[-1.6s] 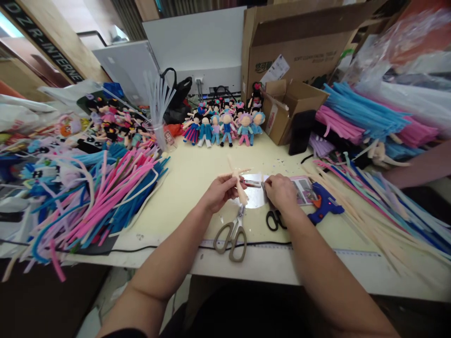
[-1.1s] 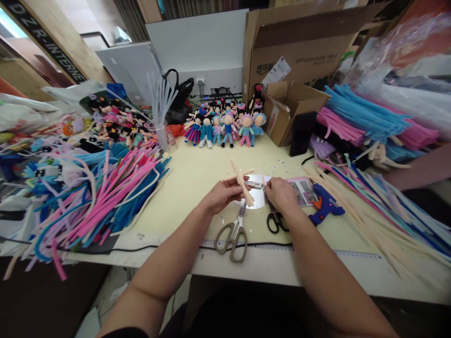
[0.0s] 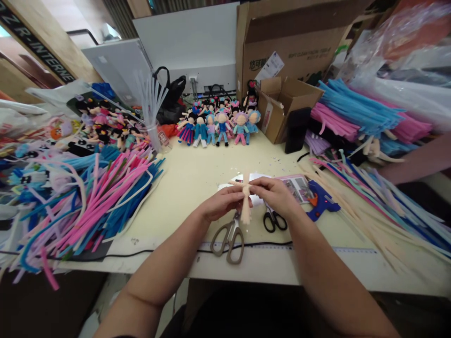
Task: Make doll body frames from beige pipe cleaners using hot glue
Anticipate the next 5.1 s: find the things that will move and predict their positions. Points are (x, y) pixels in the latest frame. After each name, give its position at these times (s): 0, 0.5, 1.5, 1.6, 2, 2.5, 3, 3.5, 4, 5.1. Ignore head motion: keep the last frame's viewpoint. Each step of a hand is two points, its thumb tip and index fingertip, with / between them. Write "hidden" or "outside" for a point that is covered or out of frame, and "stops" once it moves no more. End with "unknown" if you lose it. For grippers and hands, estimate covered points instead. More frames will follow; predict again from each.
beige pipe cleaner doll frame: (246, 196) (245, 198) (249, 189) (254, 190) (251, 187) (247, 186) (288, 191) (279, 193) (247, 171) (235, 172)
blue hot glue gun: (323, 199) (323, 199) (323, 199) (323, 199) (319, 195) (328, 194) (329, 196) (378, 202) (316, 176) (271, 185)
left hand: (247, 195)/(253, 196) (250, 201)/(253, 202) (252, 192)/(255, 192) (255, 192)/(258, 192) (254, 190)/(259, 189) (248, 188)/(254, 184) (295, 193)/(291, 194) (290, 184)/(287, 186) (251, 179)/(255, 172) (237, 177)/(233, 180)
right hand: (249, 187)/(246, 189) (248, 191)/(250, 196) (325, 219)/(313, 219) (327, 216)/(319, 220) (312, 199)/(321, 213) (321, 203)/(325, 211) (321, 206)/(322, 204) (341, 211)/(342, 211) (298, 187)/(293, 181) (259, 190)/(266, 191)

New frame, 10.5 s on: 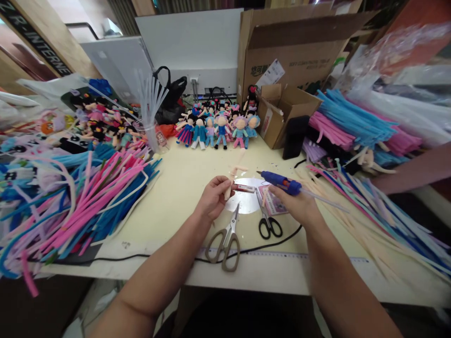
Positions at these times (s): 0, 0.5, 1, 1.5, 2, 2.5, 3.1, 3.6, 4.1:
blue hot glue gun: (282, 183) (299, 198) (303, 201) stops
left hand: (233, 182)/(227, 182) (235, 184)/(229, 182) (235, 185)/(230, 183) (233, 184)/(227, 181) (232, 183)/(231, 176) (237, 186)/(235, 177) stops
right hand: (271, 187)/(272, 186) (289, 201)/(295, 198) (297, 221)/(309, 237) (261, 193)/(264, 199) (243, 193)/(242, 191) (246, 184)/(240, 188) (242, 184)/(244, 189) (242, 185)/(246, 190) (242, 185)/(247, 191)

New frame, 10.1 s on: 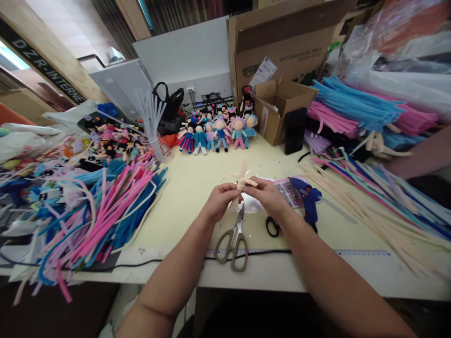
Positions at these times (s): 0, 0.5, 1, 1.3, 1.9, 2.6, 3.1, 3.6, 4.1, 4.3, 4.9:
right hand: (243, 188)/(243, 189) (242, 185)/(243, 184) (241, 185)/(242, 183) (242, 186)/(242, 184) (243, 186)/(240, 185) (242, 185)/(239, 183) (243, 188)/(242, 188) (241, 187)/(242, 188) (241, 189)/(234, 188) stops

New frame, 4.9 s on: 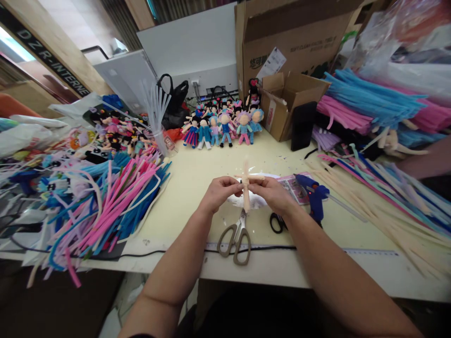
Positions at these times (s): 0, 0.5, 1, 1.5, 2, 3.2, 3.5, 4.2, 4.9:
left hand: (245, 185)/(241, 190) (244, 186)/(242, 190) (245, 186)/(242, 192) (245, 185)/(242, 191) (246, 186)/(242, 191) (247, 184)/(249, 191) (247, 184)/(251, 191) (248, 184)/(250, 188) (248, 184)/(244, 180)
right hand: (246, 186)/(239, 185) (246, 186)/(242, 187) (245, 187)/(247, 189) (247, 186)/(241, 186) (246, 186)/(241, 187) (249, 182)/(246, 180) (250, 182)/(246, 183) (250, 180)/(247, 180) (245, 184)/(244, 183)

